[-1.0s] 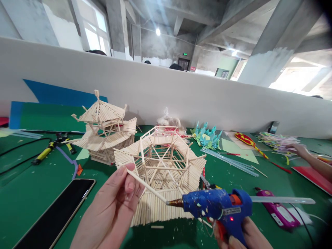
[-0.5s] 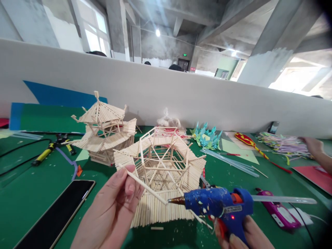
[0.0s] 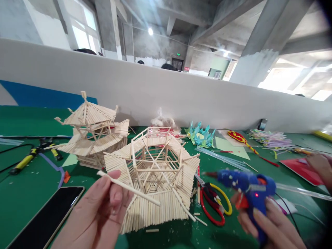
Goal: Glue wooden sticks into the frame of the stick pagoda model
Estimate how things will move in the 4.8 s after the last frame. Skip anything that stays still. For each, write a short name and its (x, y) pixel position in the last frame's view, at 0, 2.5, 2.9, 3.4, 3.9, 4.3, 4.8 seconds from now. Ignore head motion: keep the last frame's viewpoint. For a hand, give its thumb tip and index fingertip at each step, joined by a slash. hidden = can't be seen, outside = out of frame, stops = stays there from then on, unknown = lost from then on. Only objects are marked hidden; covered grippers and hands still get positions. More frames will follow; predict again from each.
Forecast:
thin wooden stick: (130, 188) (148, 172) (149, 172) (148, 171) (156, 171) (163, 170) (164, 170)
left hand: (118, 169)/(120, 169) (113, 186)/(114, 176) (129, 176)/(131, 161) (133, 175)/(139, 161) (139, 166)/(147, 167) stops

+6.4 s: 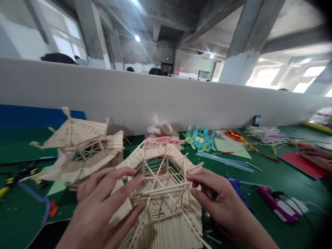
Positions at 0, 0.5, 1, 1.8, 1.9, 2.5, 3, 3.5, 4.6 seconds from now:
left hand: (136, 198)/(142, 182) (116, 220)/(122, 208) (125, 205)/(133, 196) (123, 201)/(134, 196) (123, 202)/(134, 196) (121, 206)/(131, 198) (118, 204)/(130, 196) (122, 202)/(134, 196) (122, 199)/(140, 193)
right hand: (193, 192)/(185, 183) (196, 196)/(189, 183) (194, 198)/(187, 183) (193, 199)/(186, 183) stops

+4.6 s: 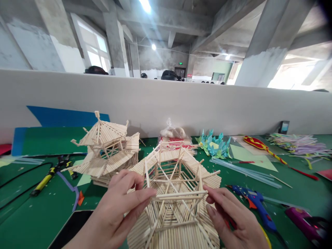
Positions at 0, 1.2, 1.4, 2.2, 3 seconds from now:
thin wooden stick: (180, 194) (174, 195) (157, 194) (153, 195) (179, 194)
right hand: (210, 210)/(203, 189) (188, 201)/(180, 190) (162, 199)/(162, 199) (162, 196)/(162, 203) (214, 197)/(207, 185)

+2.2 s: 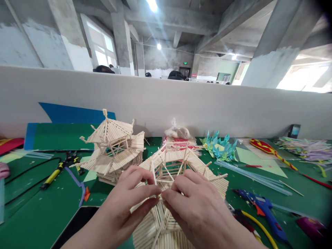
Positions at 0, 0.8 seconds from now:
thin wooden stick: (161, 196) (187, 196)
right hand: (170, 197)/(170, 205) (224, 202)/(216, 188)

